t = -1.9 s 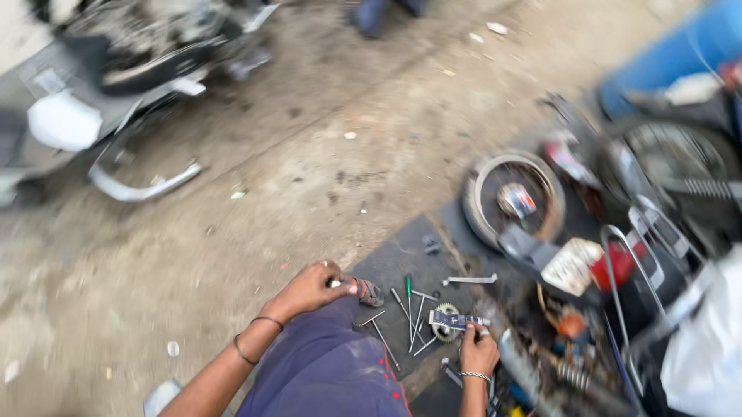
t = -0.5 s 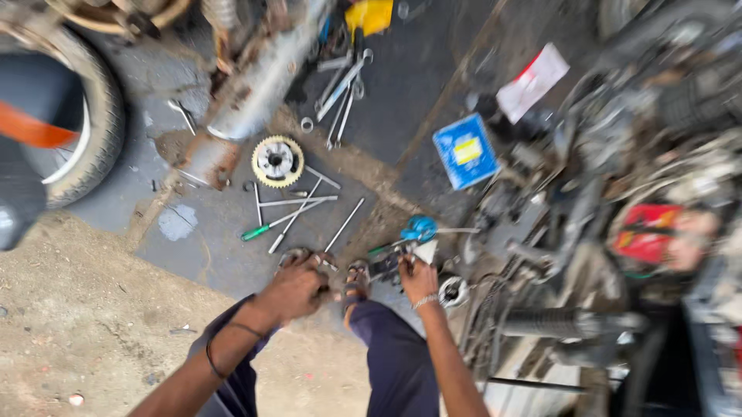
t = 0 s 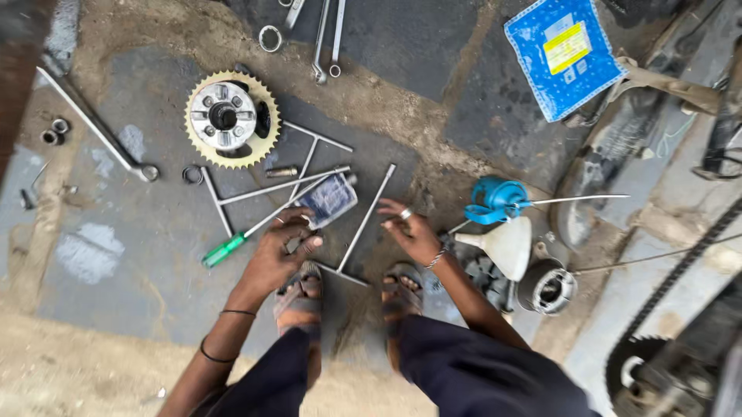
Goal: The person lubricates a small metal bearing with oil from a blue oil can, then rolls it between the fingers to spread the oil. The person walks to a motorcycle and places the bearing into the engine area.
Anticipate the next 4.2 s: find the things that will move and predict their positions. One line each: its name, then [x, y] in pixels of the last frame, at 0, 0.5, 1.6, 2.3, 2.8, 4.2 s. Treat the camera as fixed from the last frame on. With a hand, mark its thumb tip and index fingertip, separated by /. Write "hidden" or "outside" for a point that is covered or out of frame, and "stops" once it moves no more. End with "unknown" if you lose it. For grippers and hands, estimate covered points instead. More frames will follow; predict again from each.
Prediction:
small metal ball bearing: [297, 241] [317, 215] [310, 191] [320, 189] [314, 189] [309, 185]
blue oil can with long spout: [499, 199] [499, 199] [445, 241] [407, 254] [397, 254] [396, 243]
left hand: [336, 239]/[326, 232] [311, 210]/[331, 213] [277, 186]/[321, 175] [291, 183]/[327, 172] [299, 187]/[321, 170] [303, 181]/[318, 182]
right hand: [379, 215]/[374, 192] [510, 217]/[510, 210] [496, 236]/[472, 250] [435, 254]/[432, 267] [425, 253]/[423, 266] [416, 243]/[427, 264]

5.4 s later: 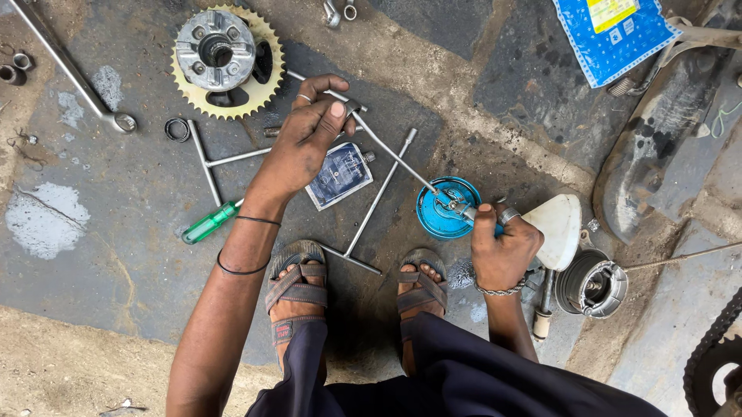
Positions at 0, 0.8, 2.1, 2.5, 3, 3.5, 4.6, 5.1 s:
blue oil can with long spout: [449, 207] [440, 211] stops
right hand: [486, 204]/[486, 228] [480, 201]/[479, 224] [468, 198]/[469, 222] [474, 203]/[472, 226] [469, 199]/[470, 224] [468, 198]/[472, 227] [477, 202]/[477, 229] [471, 199]/[470, 221]

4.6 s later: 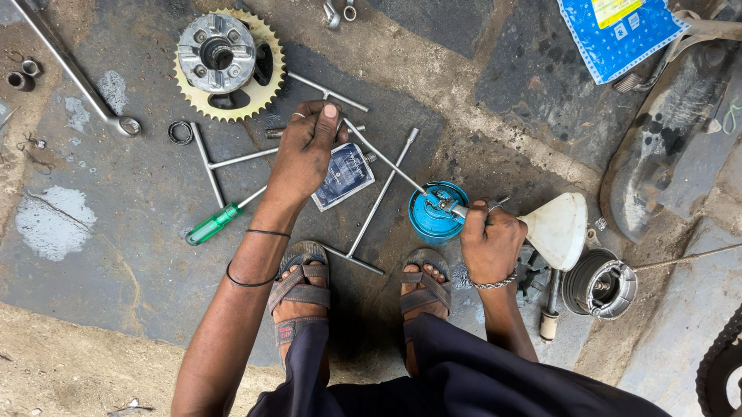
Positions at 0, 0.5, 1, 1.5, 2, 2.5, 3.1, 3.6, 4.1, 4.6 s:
left hand: [332, 105]/[345, 136] [332, 105]/[343, 142] [331, 114]/[345, 133] [333, 118]/[347, 118] [333, 108]/[342, 144] [329, 108]/[338, 145] [344, 101]/[348, 135] stops

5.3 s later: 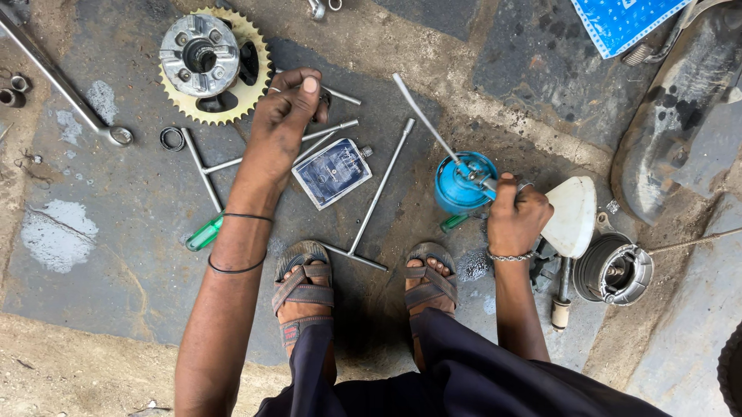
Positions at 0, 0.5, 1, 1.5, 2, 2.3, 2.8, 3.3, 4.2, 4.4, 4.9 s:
small metal ball bearing: [321, 105] [318, 110] [326, 108] [323, 108] [325, 109] [322, 112] [325, 113] [313, 120] [365, 167] [373, 178] [380, 184]
blue oil can with long spout: [466, 183] [478, 167] stops
left hand: [312, 84]/[325, 117] [302, 85]/[329, 105] [319, 91]/[332, 117] [313, 89]/[327, 114] [317, 113]/[329, 122] [306, 95]/[328, 125] [334, 138]/[338, 127] [328, 127]/[335, 118] [283, 148]/[377, 174] [299, 159]/[388, 174] [334, 190]/[383, 199]
right hand: [509, 174]/[509, 208] [538, 180]/[519, 180] [528, 192]/[509, 203] [529, 193]/[507, 201] [528, 193]/[508, 203] [529, 194]/[508, 204] [544, 206]/[563, 193] [517, 198]/[525, 181] [364, 205]/[375, 140] [372, 204]/[368, 153] [377, 214]/[373, 172]

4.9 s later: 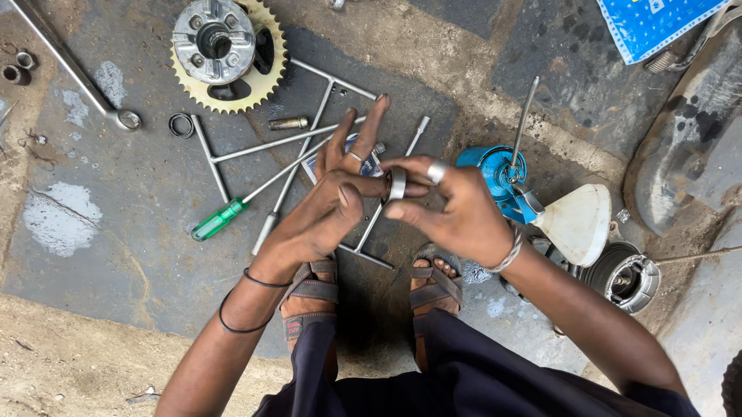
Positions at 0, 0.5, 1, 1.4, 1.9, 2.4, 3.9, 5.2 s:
small metal ball bearing: [395, 184] [390, 187] [388, 189] [387, 183] [389, 208] [384, 206] [387, 210] [378, 228]
left hand: [352, 190]/[396, 198] [331, 180]/[410, 184] [319, 171]/[408, 191] [326, 177]/[403, 163] [375, 233]/[395, 232] [314, 209]/[399, 209] [348, 229]/[391, 234] [327, 234]/[391, 234]
right hand: [390, 214]/[387, 171] [448, 153]/[405, 200] [414, 163]/[404, 198] [386, 218]/[400, 161] [396, 232]/[392, 201] [385, 243]/[400, 205] [386, 232]/[392, 209] [393, 257]/[394, 204]

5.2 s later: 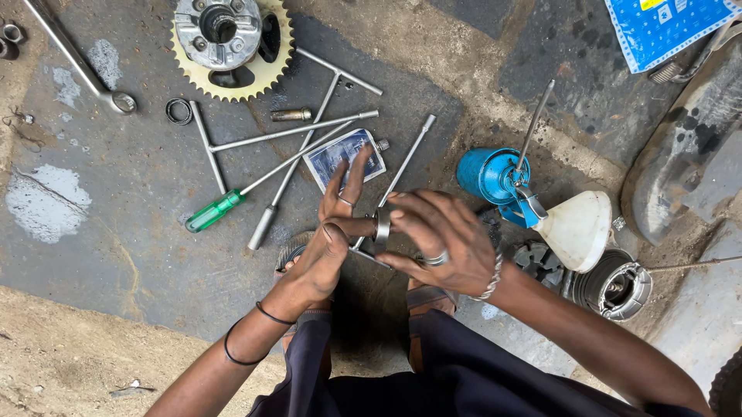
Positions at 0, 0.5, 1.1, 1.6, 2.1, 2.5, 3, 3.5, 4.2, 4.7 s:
small metal ball bearing: [381, 227] [386, 236] [386, 231] [379, 222] [381, 226] [372, 217] [381, 222] [388, 236] [408, 249] [403, 235]
left hand: [331, 232]/[393, 233] [354, 247]/[390, 250] [339, 243]/[397, 237] [323, 229]/[402, 225] [321, 225]/[391, 205] [309, 216]/[395, 201] [325, 224]/[398, 224] [370, 261]/[387, 253] [398, 288]/[403, 258] [392, 270]/[410, 250]
right hand: [395, 257]/[399, 203] [419, 210]/[381, 235] [421, 207]/[391, 237] [417, 235]/[399, 201] [386, 238]/[394, 218] [446, 181]/[410, 238] [375, 244]/[392, 201] [388, 237]/[389, 235] [424, 197]/[392, 248] [389, 265]/[398, 208]

